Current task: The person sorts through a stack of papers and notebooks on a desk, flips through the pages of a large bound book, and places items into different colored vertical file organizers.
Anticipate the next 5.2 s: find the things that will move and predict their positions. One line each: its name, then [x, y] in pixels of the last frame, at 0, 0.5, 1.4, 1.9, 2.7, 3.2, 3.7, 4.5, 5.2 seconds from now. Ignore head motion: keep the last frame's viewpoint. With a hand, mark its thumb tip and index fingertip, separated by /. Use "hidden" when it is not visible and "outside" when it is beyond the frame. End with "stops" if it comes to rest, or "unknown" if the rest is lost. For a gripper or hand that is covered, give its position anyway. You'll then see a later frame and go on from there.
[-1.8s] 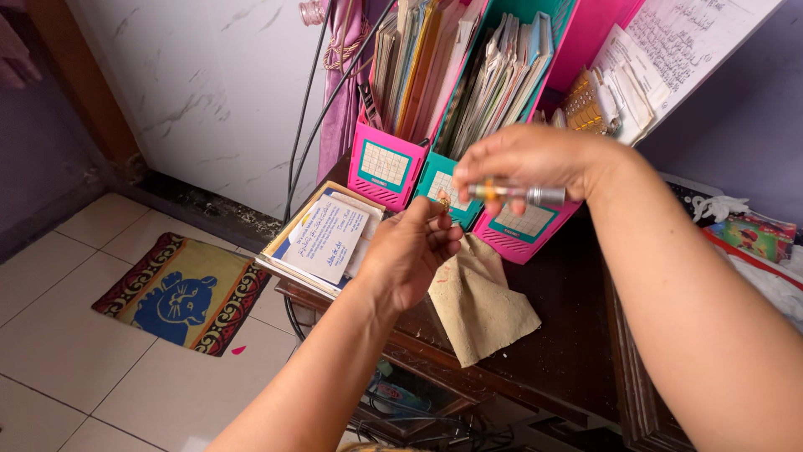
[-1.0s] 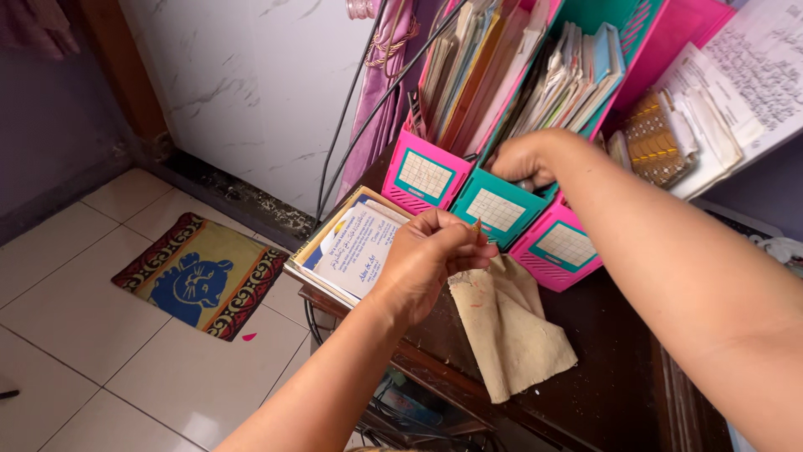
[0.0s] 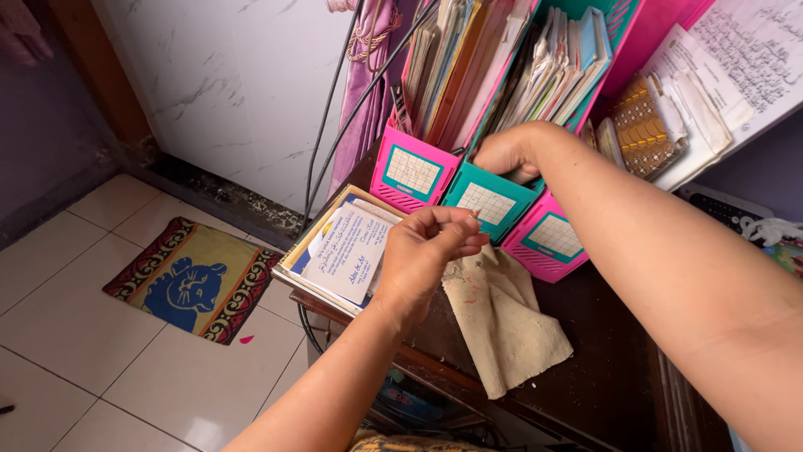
left hand: [469, 219]/[471, 218] [510, 237]/[509, 239] outside outside outside outside outside outside outside
right hand: [464, 189]/[464, 195] [522, 234]/[515, 241] outside outside outside outside outside outside outside

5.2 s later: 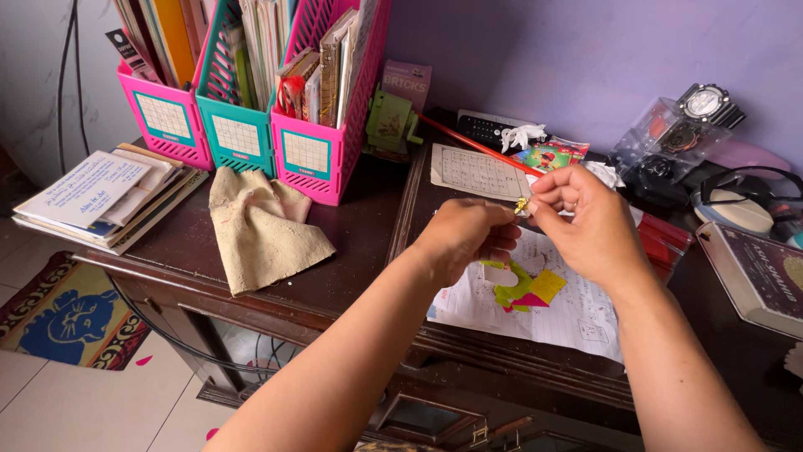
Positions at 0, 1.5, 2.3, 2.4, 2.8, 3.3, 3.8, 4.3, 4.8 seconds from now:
gold foil wrapper: [522, 207] [534, 202] [546, 215] [549, 215] [534, 209] [549, 196] [541, 198] [545, 214] [546, 238]
left hand: [509, 209]/[514, 221] [520, 198]/[520, 210] [533, 211]/[530, 228] [533, 211]/[533, 231] [526, 209]/[538, 226] [526, 193]/[535, 198] [533, 184]/[534, 188] [536, 196]/[543, 205] [540, 230]/[539, 230]
right hand: [532, 203]/[537, 191] [538, 209]/[535, 195] [572, 201]/[556, 196] [570, 197]/[558, 198] [551, 208]/[537, 199] [564, 199]/[568, 180] [561, 192]/[570, 175] [563, 200]/[559, 186] [560, 219]/[553, 212]

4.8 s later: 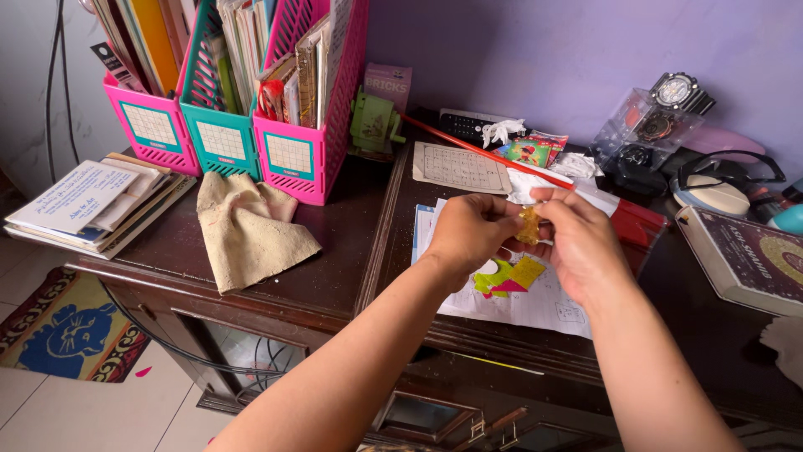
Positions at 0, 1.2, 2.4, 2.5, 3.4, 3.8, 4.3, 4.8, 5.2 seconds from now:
gold foil wrapper: [528, 226] [478, 242] stops
stack of colorful cartoon cards: [531, 151] [531, 151] [565, 70] [513, 96] [472, 151] [484, 128] [448, 139] [428, 141] [415, 144]
left hand: [521, 217]/[520, 218] [441, 202]/[429, 191] [428, 173]/[427, 169] [421, 157]/[417, 145] [454, 163]/[434, 131] [460, 152]/[431, 132] [436, 156]/[435, 157] [416, 160]/[415, 161] [404, 161]/[403, 161]
right hand: [540, 206]/[534, 200] [473, 181]/[507, 185] [566, 80]/[570, 75] [519, 110]/[519, 96] [472, 164]/[480, 131] [492, 136]/[502, 104] [515, 137]/[524, 137] [527, 145]/[535, 151] [545, 114]/[553, 120]

